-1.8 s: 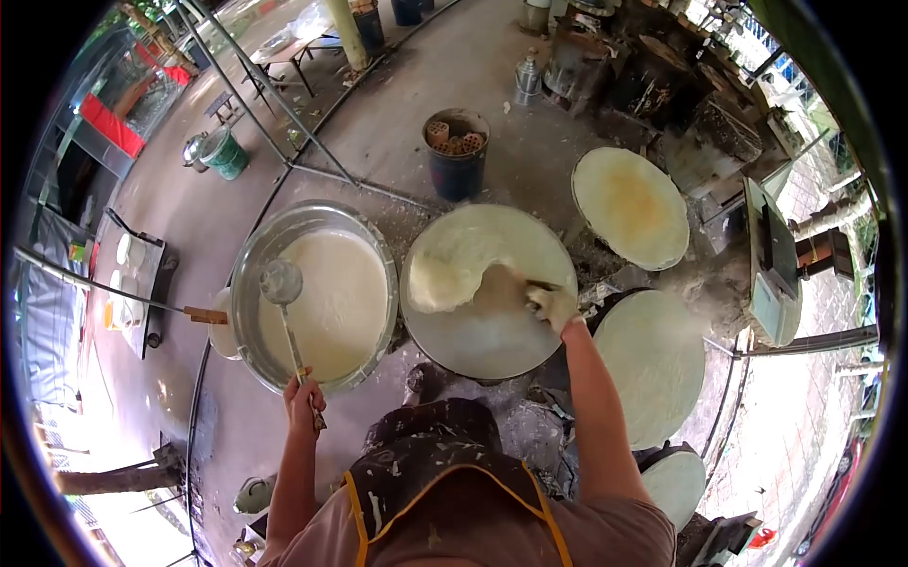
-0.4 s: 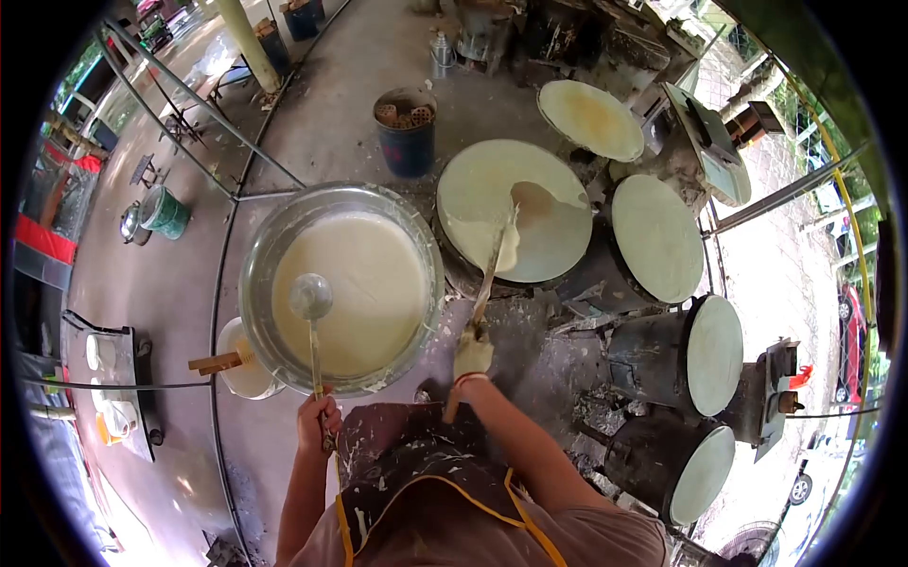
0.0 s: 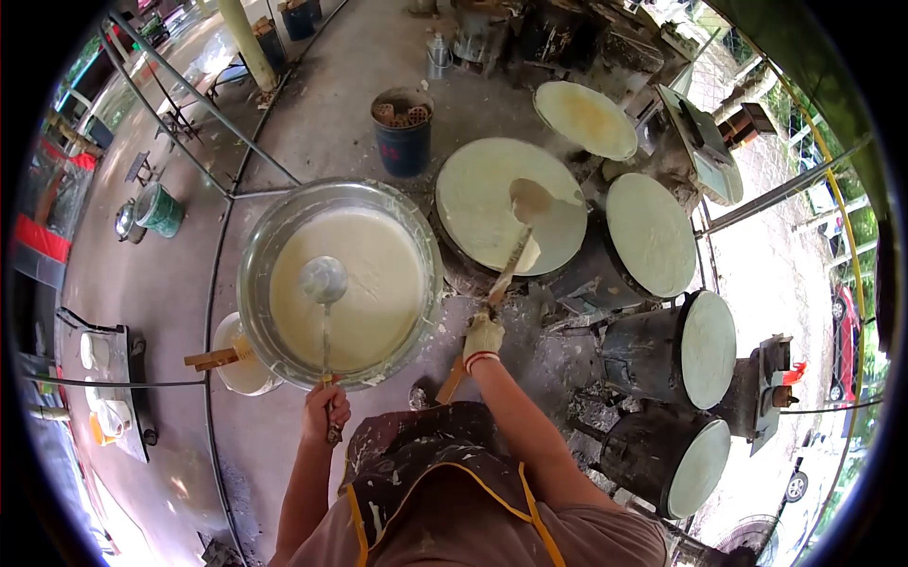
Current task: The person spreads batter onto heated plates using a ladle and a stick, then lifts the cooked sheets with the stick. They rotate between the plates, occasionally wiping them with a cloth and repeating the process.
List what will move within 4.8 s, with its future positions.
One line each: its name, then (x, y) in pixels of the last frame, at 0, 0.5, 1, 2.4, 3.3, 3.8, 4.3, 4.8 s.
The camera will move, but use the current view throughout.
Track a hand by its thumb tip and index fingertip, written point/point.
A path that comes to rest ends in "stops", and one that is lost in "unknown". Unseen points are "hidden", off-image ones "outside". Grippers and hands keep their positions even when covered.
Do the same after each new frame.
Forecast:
metal ladle: (326, 337) (401, 339) (520, 320) (521, 280) (515, 262) (524, 299) (664, 483) (667, 561)
flat wooden spreading stick: (497, 295) (537, 297) (573, 285) (564, 237) (550, 305) (547, 316) (629, 557) outside
left hand: (333, 389)/(339, 378) (416, 388)/(417, 378) (528, 371)/(532, 360) (528, 327)/(530, 321) (522, 295)/(516, 297) (523, 336)/(519, 335) (643, 492)/(643, 494) (657, 564)/(655, 566)
right hand: (472, 324)/(477, 320) (531, 327)/(530, 322) (585, 296)/(581, 295) (574, 251)/(571, 246) (556, 302)/(550, 296) (555, 335)/(553, 323) (624, 553)/(617, 552) outside

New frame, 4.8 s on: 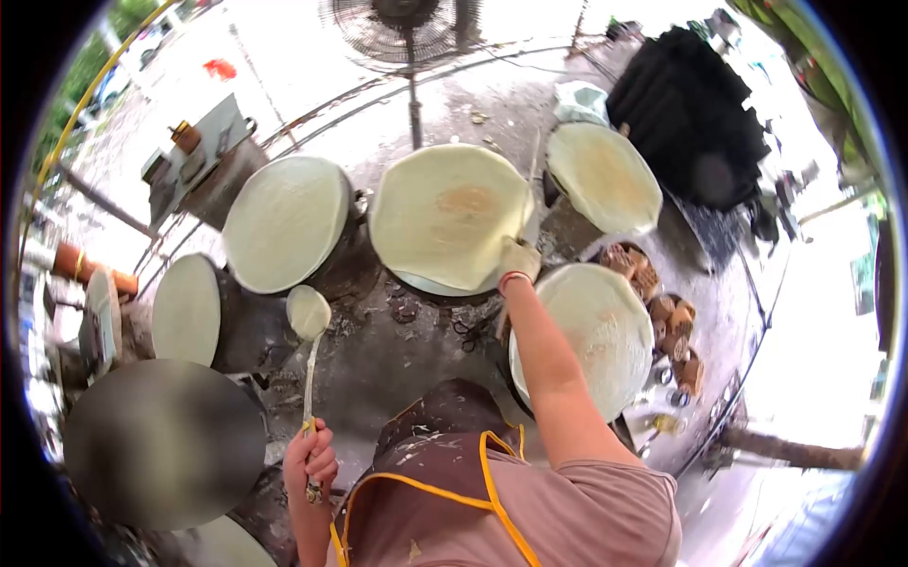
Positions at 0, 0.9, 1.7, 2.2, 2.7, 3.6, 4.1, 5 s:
metal ladle: (309, 377) (383, 414) (378, 421) (374, 420) (362, 426) (380, 391) (336, 441) outside
flat wooden spreading stick: (524, 227) (632, 429) (614, 454) (611, 436) (668, 377) (629, 173) (498, 230) outside
round cooked sheet: (451, 217) (588, 357) (588, 356) (585, 350) (590, 347) (629, 165) (603, 176) (603, 176)
left hand: (308, 433)/(316, 423) (359, 451)/(370, 448) (360, 448)/(368, 449) (357, 446)/(366, 447) (350, 456)/(357, 453) (383, 425)/(391, 421) (350, 472)/(357, 471) outside
right hand: (507, 237)/(513, 246) (618, 429)/(617, 428) (603, 444)/(614, 442) (615, 425)/(615, 423) (645, 390)/(646, 386) (649, 186)/(651, 187) (522, 259)/(521, 239) outside

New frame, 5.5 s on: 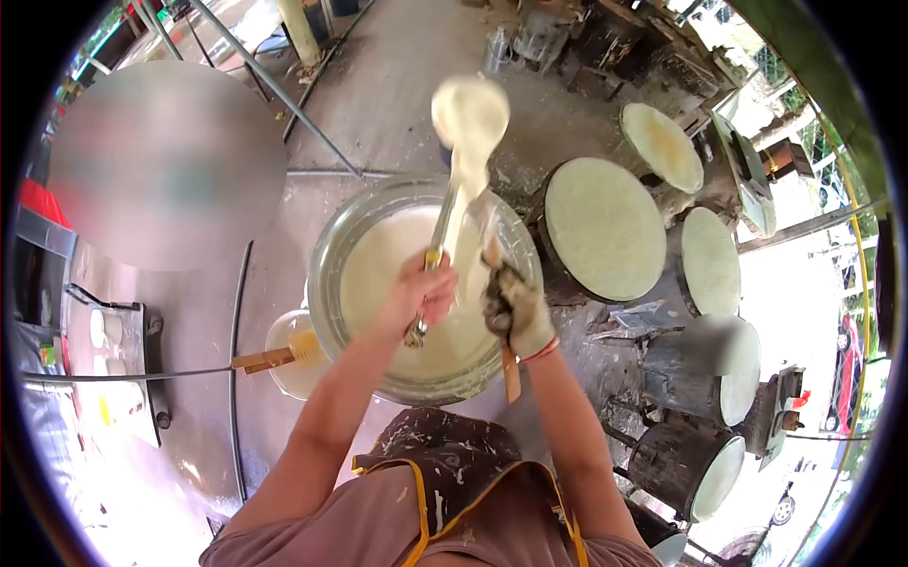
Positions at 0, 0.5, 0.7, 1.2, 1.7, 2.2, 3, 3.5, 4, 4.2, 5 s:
metal ladle: (445, 213) (545, 363) (611, 512) outside outside outside outside outside outside outside outside
flat wooden spreading stick: (497, 283) (616, 382) (630, 486) outside outside outside outside outside outside outside outside
left hand: (450, 272)/(441, 275) (519, 411)/(507, 405) (578, 531)/(572, 528) outside outside outside outside outside outside outside outside
right hand: (504, 275)/(490, 270) (619, 409)/(609, 394) (611, 514)/(614, 499) outside outside outside outside outside outside outside outside

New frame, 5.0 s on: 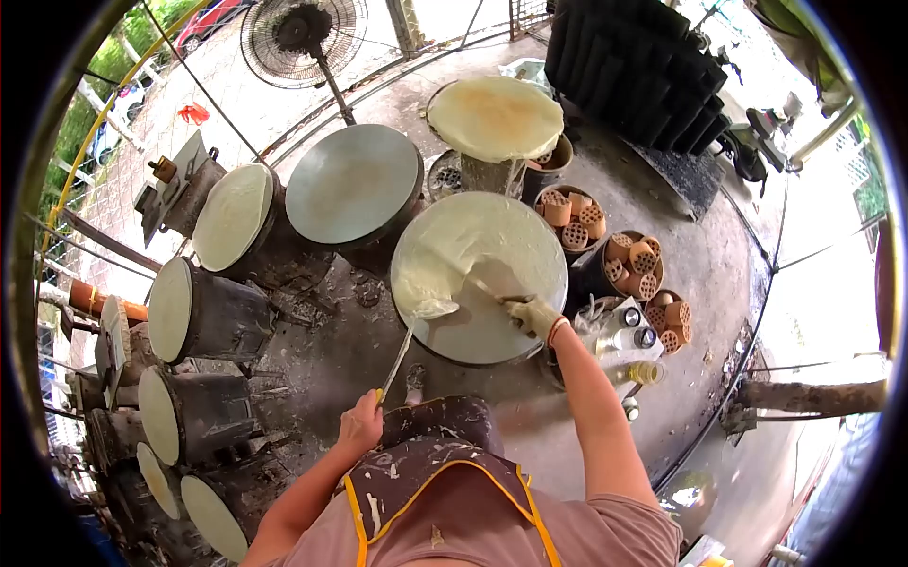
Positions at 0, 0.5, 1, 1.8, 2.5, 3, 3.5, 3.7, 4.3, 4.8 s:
metal ladle: (403, 352) (381, 359) (257, 311) (256, 380) (372, 424) (356, 400) (373, 395) (389, 402) (404, 351) (397, 366)
flat wooden spreading stick: (494, 295) (484, 361) (385, 362) (412, 381) (475, 404) (506, 359) (515, 369) (530, 329) (515, 379) (495, 362)
left hand: (380, 411)/(374, 392) (345, 409)/(344, 389) (253, 375)/(258, 363) (261, 431)/(262, 425) (367, 482)/(374, 472) (344, 456)/(350, 449) (360, 445)/(363, 439) (375, 445)/(379, 441) (403, 399)/(396, 396) (386, 413)/(387, 412)
right hand: (514, 310)/(508, 303) (494, 381)/(490, 373) (369, 370)/(377, 365) (415, 394)/(420, 389) (490, 420)/(493, 411) (505, 374)/(510, 360) (512, 372)/(516, 361) (527, 354)/(527, 344) (509, 392)/(507, 382) (499, 381)/(499, 370)

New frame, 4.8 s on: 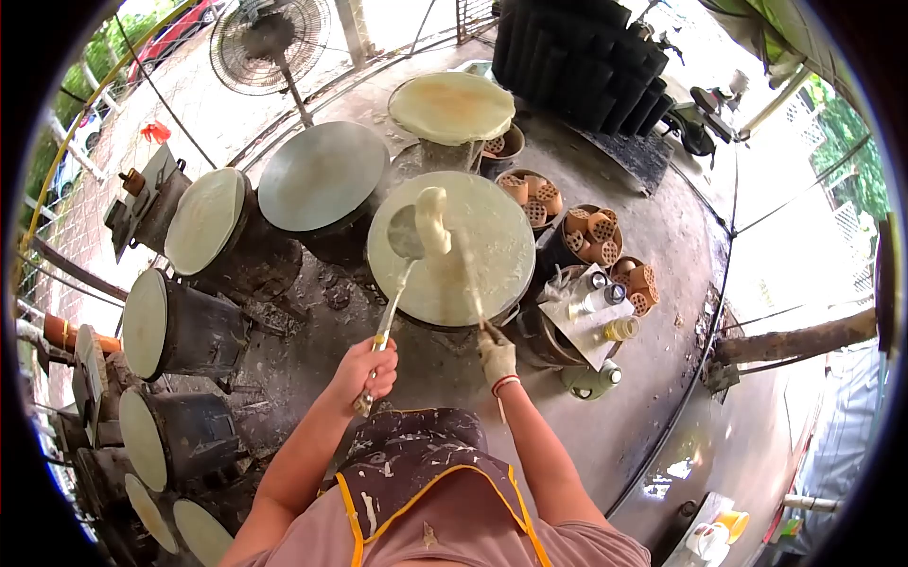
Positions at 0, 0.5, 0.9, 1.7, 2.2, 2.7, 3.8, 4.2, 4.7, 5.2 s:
metal ladle: (394, 301) (286, 161) (316, 153) (283, 136) (247, 150) (230, 157) (180, 221) (184, 234) (168, 256) (138, 297)
flat wooden spreading stick: (480, 315) (431, 231) (346, 189) (320, 175) (321, 165) (308, 157) (300, 159) (307, 158) (320, 202) (251, 251)
left hand: (388, 352)/(388, 350) (277, 210)/(278, 207) (301, 177)/(300, 173) (260, 164)/(265, 152) (222, 177)/(234, 160) (207, 191)/(211, 176) (185, 240)/(190, 237) (189, 257)/(194, 252) (168, 282)/(176, 275) (139, 324)/(144, 318)
right hand: (485, 332)/(484, 323) (422, 253)/(429, 243) (336, 205)/(350, 200) (316, 177)/(326, 177) (312, 168)/(319, 169) (311, 165)/(314, 167) (322, 157)/(320, 161) (325, 153)/(326, 161) (326, 212)/(328, 218) (241, 252)/(252, 255)

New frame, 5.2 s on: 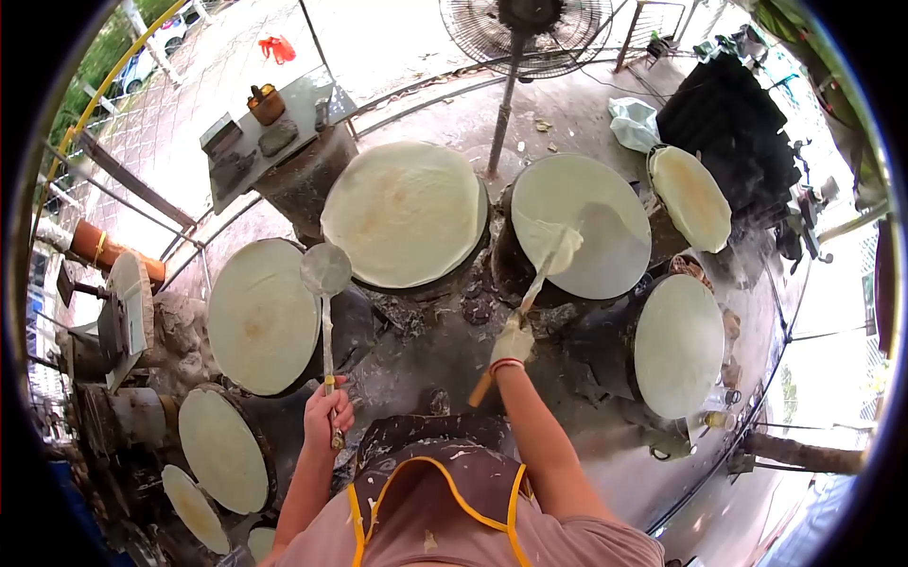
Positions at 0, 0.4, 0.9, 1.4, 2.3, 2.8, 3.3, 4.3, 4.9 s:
metal ladle: (328, 340) (338, 338) (460, 367) (580, 362) (522, 325) (566, 331) (571, 321) (610, 313) (590, 322)
flat wooden spreading stick: (525, 308) (534, 317) (585, 339) (615, 321) (634, 305) (628, 267) (632, 260) (623, 336) (608, 359)
left hand: (335, 391)/(344, 379) (344, 396)/(352, 382) (461, 421)/(466, 404) (575, 415)/(580, 399) (519, 377)/(523, 364) (563, 374)/(566, 367) (572, 361)/(569, 356) (609, 352)/(605, 347) (590, 360)/(588, 355)
right hand: (514, 306)/(515, 307) (534, 312)/(529, 315) (577, 352)/(575, 345) (621, 339)/(616, 337) (633, 300)/(630, 294) (636, 286)/(632, 280) (633, 277)/(629, 270) (623, 355)/(620, 345) (615, 381)/(613, 368)

